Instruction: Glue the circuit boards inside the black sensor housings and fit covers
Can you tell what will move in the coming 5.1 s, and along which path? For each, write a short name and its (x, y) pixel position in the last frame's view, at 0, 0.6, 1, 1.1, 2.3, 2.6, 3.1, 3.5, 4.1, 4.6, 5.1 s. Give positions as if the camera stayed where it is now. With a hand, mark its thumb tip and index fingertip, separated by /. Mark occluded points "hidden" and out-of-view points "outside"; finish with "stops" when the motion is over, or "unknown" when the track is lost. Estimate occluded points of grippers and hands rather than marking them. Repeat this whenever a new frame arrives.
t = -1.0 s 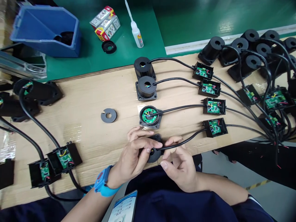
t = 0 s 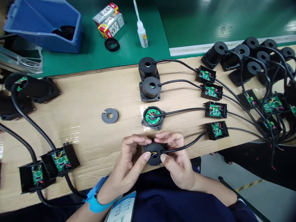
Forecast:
black sensor housing with cabled circuit box: (154, 154) (159, 147) (159, 147) (160, 146) (151, 150) (152, 150) (146, 146) (146, 148) (150, 146) stops
black sensor housing with cabled circuit box: (153, 117) (153, 117) (153, 117) (153, 117) (153, 117) (153, 124) (148, 123) (148, 123) (152, 122) (153, 123) (154, 124)
black slotted ring cover: (110, 115) (110, 115) (110, 115) (110, 115) (110, 115) (110, 115) (111, 117) (111, 119) (150, 119) (152, 119) (153, 121)
left hand: (145, 154)/(144, 142) (156, 144)/(152, 138) (147, 146)/(148, 137) (143, 149)/(142, 139) (148, 129)/(151, 98) (154, 128)/(157, 113) (134, 128)/(126, 101) (121, 120)/(107, 109) (157, 134)/(155, 109) (156, 136)/(158, 116) (148, 135)/(159, 121)
right hand: (162, 155)/(167, 144) (162, 156)/(166, 141) (162, 156)/(167, 142) (162, 156)/(166, 143) (163, 153)/(165, 145) (164, 153)/(165, 144) (163, 152)/(163, 143) (163, 152)/(163, 144) (163, 153)/(164, 144) (184, 170)/(180, 164) (143, 166)/(144, 133)

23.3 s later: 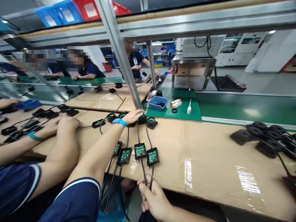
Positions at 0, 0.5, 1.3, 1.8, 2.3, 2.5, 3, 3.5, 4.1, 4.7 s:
black sensor housing with cabled circuit box: (151, 123) (167, 126) (192, 136) (195, 137) stops
black sensor housing with cabled circuit box: (142, 119) (159, 129) (184, 146) (192, 153) stops
white glue bottle with long nozzle: (189, 110) (189, 110) (189, 110) (189, 110) (189, 110) (188, 110) (193, 110) (211, 120) (225, 152) (219, 144)
black slotted ring cover: (174, 110) (174, 110) (174, 110) (174, 110) (174, 110) (174, 110) (175, 112) (177, 116) (175, 146) (174, 146)
left hand: (145, 116)/(144, 113) (161, 127)/(161, 125) (187, 159)/(189, 132) (184, 129)/(183, 120) (165, 103)/(163, 101) (165, 103)/(164, 100) (178, 117)/(178, 113) (178, 121)/(177, 118) (182, 140)/(176, 140) (193, 155)/(196, 151)
right hand: (141, 183)/(139, 185) (220, 171)/(208, 170) (228, 178)/(235, 158) (234, 160)/(238, 149) (196, 123)/(195, 119) (186, 111)/(189, 109) (188, 110)/(189, 110) (204, 117)/(204, 121) (222, 145)/(218, 151) (218, 136)/(213, 142)

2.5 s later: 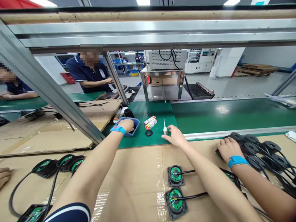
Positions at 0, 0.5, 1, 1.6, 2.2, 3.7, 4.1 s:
black sensor housing with cabled circuit box: (176, 202) (176, 202) (176, 202) (176, 202) (174, 206) outside outside
white glue bottle with long nozzle: (165, 130) (170, 130) (192, 148) (217, 203) (207, 187) outside outside
black slotted ring cover: (148, 133) (151, 135) (153, 141) (153, 196) stops
left hand: (137, 125)/(135, 121) (154, 141)/(154, 135) (154, 150)/(152, 144) (159, 188)/(153, 185) (176, 216)/(180, 207) outside outside
right hand: (163, 134)/(166, 129) (164, 132)/(167, 131) (183, 147)/(183, 149) (211, 196)/(207, 200) (203, 180)/(199, 183) outside outside

